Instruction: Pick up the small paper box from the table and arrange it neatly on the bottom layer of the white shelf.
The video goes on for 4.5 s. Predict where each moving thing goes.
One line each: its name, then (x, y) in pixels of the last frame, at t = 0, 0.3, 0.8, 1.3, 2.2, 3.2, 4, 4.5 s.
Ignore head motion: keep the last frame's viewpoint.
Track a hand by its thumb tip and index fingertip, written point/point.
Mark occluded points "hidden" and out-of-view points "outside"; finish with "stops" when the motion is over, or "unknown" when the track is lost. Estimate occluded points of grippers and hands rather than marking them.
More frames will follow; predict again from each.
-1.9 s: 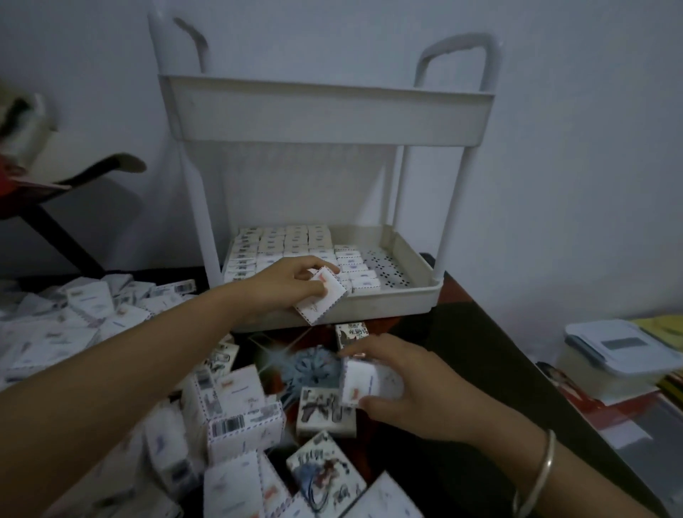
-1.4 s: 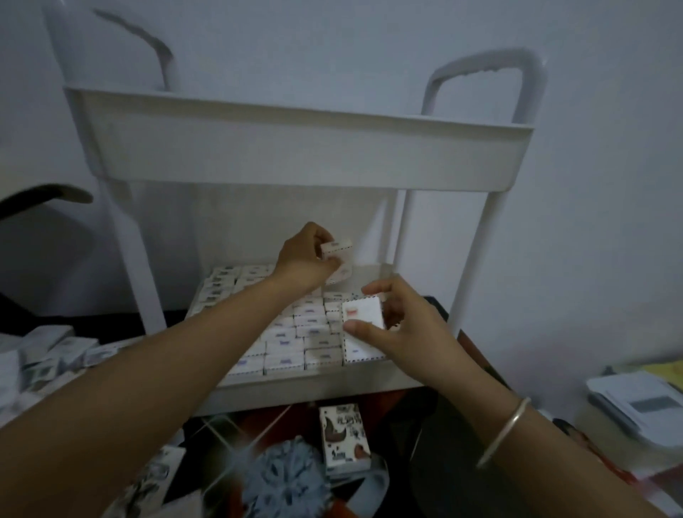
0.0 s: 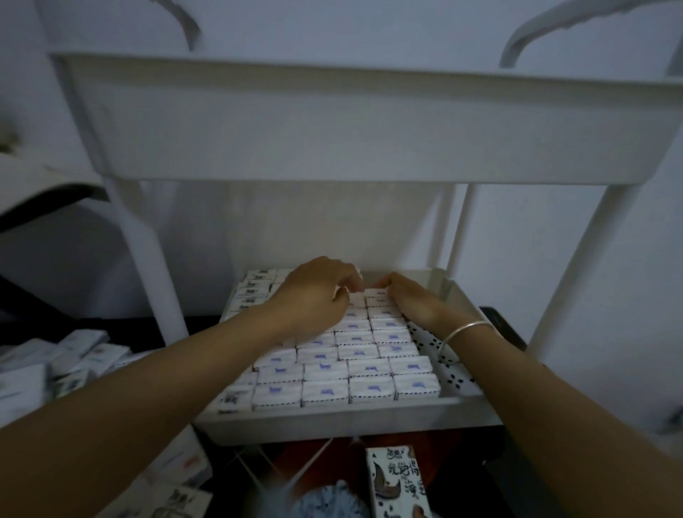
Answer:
small white paper box: hidden hidden hidden hidden outside (379, 264) hidden hidden
small white paper box: outside outside outside outside outside (421, 255) (373, 280) (375, 277)
left hand: (341, 289)/(362, 288) (345, 320)/(371, 325) outside unknown
right hand: (390, 285)/(373, 290) (403, 281)/(392, 261) outside outside outside (423, 256)/(434, 237) (384, 271)/(373, 273) (393, 269)/(381, 252)

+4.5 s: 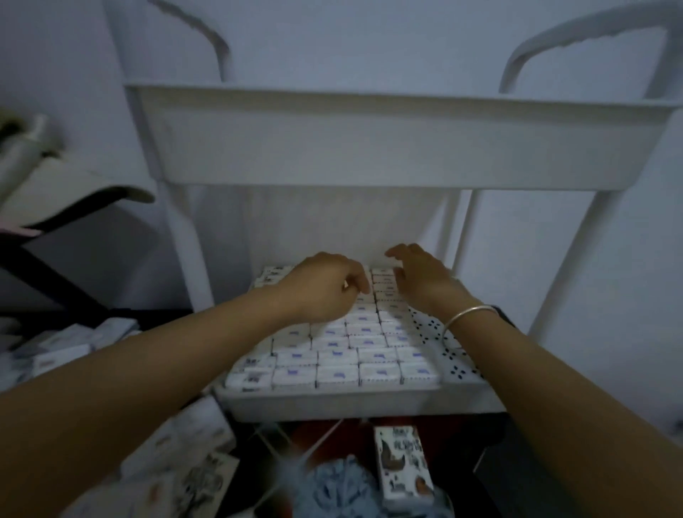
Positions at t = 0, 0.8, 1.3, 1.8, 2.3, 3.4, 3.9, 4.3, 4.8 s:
small white paper box: hidden outside outside outside (368, 310) (382, 248) (389, 262) (390, 271) hidden
small white paper box: hidden outside outside outside (461, 322) (413, 295) (413, 298) (423, 307) (443, 325)
left hand: (352, 284)/(371, 290) (235, 515)/(263, 490) outside/(289, 479) (325, 513)/(331, 437) (366, 304)/(368, 286) (378, 246)/(382, 232) (381, 261)/(390, 251) (375, 269)/(392, 264) (385, 295)/(401, 284)
right hand: (400, 266)/(389, 250) outside outside (422, 500)/(420, 417) (463, 303)/(443, 294) (403, 264)/(398, 268) (405, 267)/(402, 271) unknown

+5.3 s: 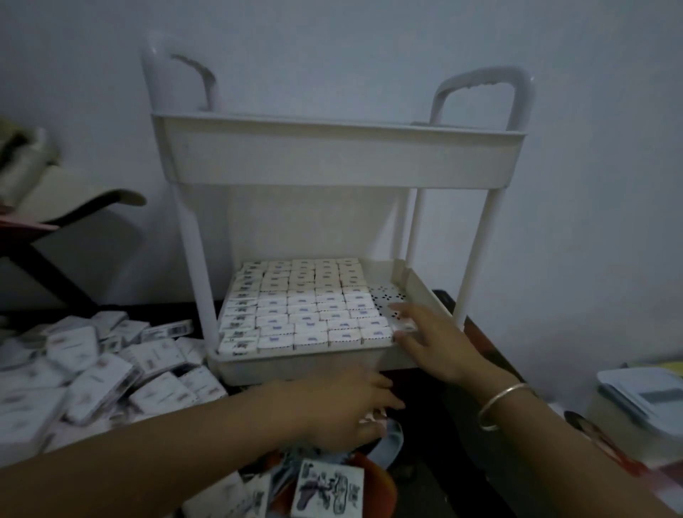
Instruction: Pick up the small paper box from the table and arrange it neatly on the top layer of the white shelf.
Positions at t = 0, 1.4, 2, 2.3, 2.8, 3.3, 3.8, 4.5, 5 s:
white two-tier plastic shelf: (336, 235) (424, 296) (433, 305) stops
small white paper box: (402, 326) (488, 425) (474, 396) (487, 418) (493, 423) (498, 430) stops
small white paper box: outside outside outside outside outside outside (244, 505) (461, 358) (501, 364)
small white paper box: outside outside outside outside outside outside outside (532, 433) (557, 428)
small box with brown cartoon print: (372, 419) (288, 488) stops
left hand: (389, 421)/(407, 398) (285, 356)/(223, 272) (327, 403)/(300, 308) (332, 416)/(352, 363) (260, 490)/(292, 493) outside outside/(268, 478) (456, 348)/(464, 324) (510, 364)/(501, 327)
right hand: (393, 332)/(389, 309) (459, 428)/(469, 413) (480, 395)/(469, 355) (478, 411)/(467, 388) (483, 402)/(477, 358) outside outside (546, 460)/(552, 409) (569, 443)/(583, 418)

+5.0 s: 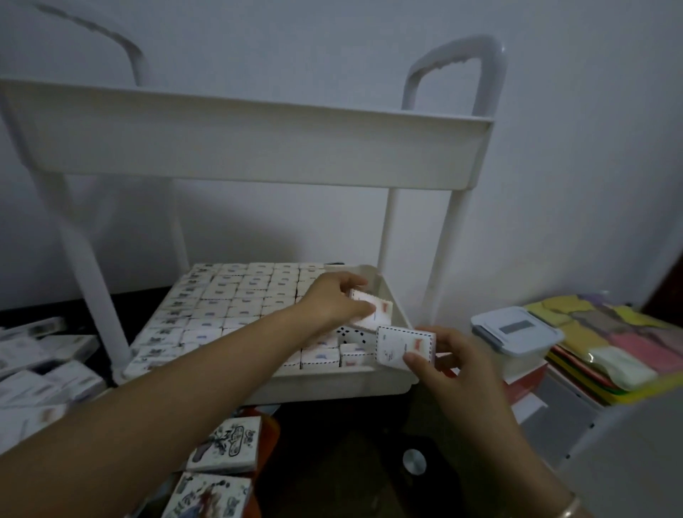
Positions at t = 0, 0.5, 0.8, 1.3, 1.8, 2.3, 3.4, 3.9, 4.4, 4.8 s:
small white paper box: (371, 311) (374, 327) (369, 332) (360, 339) (359, 340) (359, 340) hidden hidden hidden hidden
small white paper box: (406, 349) (417, 352) (412, 351) (381, 295) (353, 323) (352, 336) hidden hidden hidden hidden
small white paper box: outside outside outside outside outside outside outside outside (369, 373) (383, 323)
small white paper box: hidden hidden hidden hidden hidden hidden outside outside (311, 309) (354, 299)
left hand: (372, 307)/(368, 279) (377, 322)/(386, 289) (368, 337)/(373, 318) (345, 339)/(351, 331) (307, 346)/(322, 319) (261, 371)/(282, 347) outside outside/(158, 448) (300, 303)/(308, 272) (349, 299)/(368, 280)
right hand: (405, 355)/(414, 334) (419, 360)/(426, 337) (416, 359)/(428, 330) (372, 278)/(377, 270) (353, 319)/(338, 314) (359, 308)/(344, 292) outside outside/(206, 496) (364, 383)/(378, 340) (381, 325)/(389, 298)

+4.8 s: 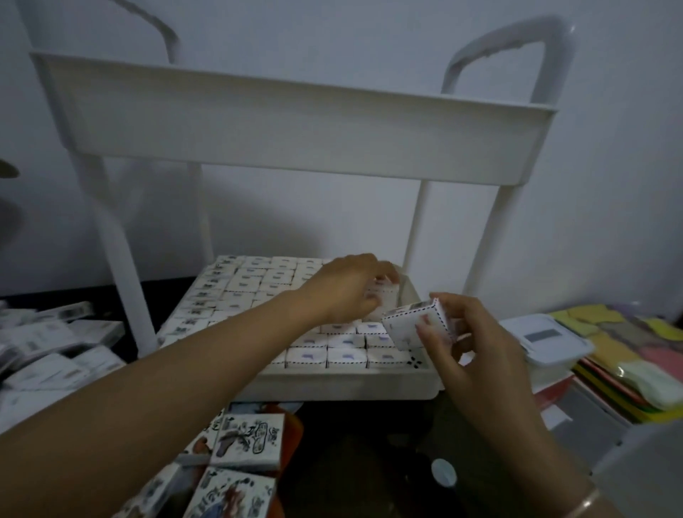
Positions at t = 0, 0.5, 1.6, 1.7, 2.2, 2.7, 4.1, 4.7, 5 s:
small white paper box: (417, 325) (389, 271) hidden hidden hidden hidden hidden hidden hidden
small white paper box: (382, 298) (374, 321) hidden hidden hidden hidden hidden hidden hidden
small white paper box: hidden hidden outside outside (13, 510) (76, 441) (334, 272) (348, 264) (364, 263)
small white paper box: (102, 476) (102, 476) (102, 476) (102, 476) (114, 446) (170, 411) (394, 255) (373, 284) (370, 298)
left hand: (377, 297)/(397, 279) (362, 310)/(378, 308) (219, 344)/(247, 348) (164, 370)/(198, 369) outside/(58, 445) (77, 443)/(86, 412) (331, 263)/(331, 255) (341, 260)/(349, 240) (361, 257)/(368, 232)
right hand: (417, 327)/(426, 298) (394, 272)/(399, 255) (319, 313)/(301, 291) (254, 350)/(234, 333) (84, 487)/(120, 389) (145, 450)/(161, 379) (374, 238)/(387, 239) (369, 290)/(366, 275) (369, 295)/(359, 288)

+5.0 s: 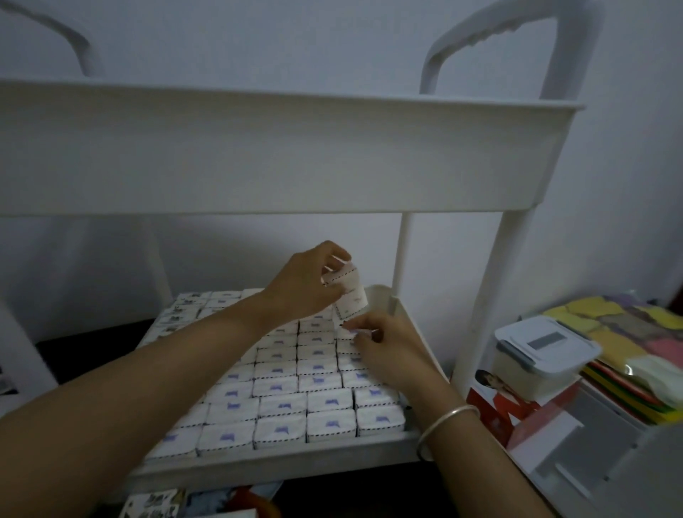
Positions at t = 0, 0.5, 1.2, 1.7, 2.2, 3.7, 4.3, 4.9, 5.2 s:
small white paper box: (347, 292) (352, 318) hidden hidden hidden hidden hidden hidden hidden
small white paper box: outside outside outside outside outside (368, 312) (361, 291) (349, 308) (353, 312)
small white paper box: hidden hidden hidden hidden hidden (277, 313) (322, 280) (345, 286) (349, 296)
left hand: (343, 286)/(349, 256) (344, 318)/(366, 305) (184, 420)/(229, 419) unknown
right hand: (355, 329)/(342, 323) (385, 336)/(374, 325) (279, 350)/(275, 330) unknown

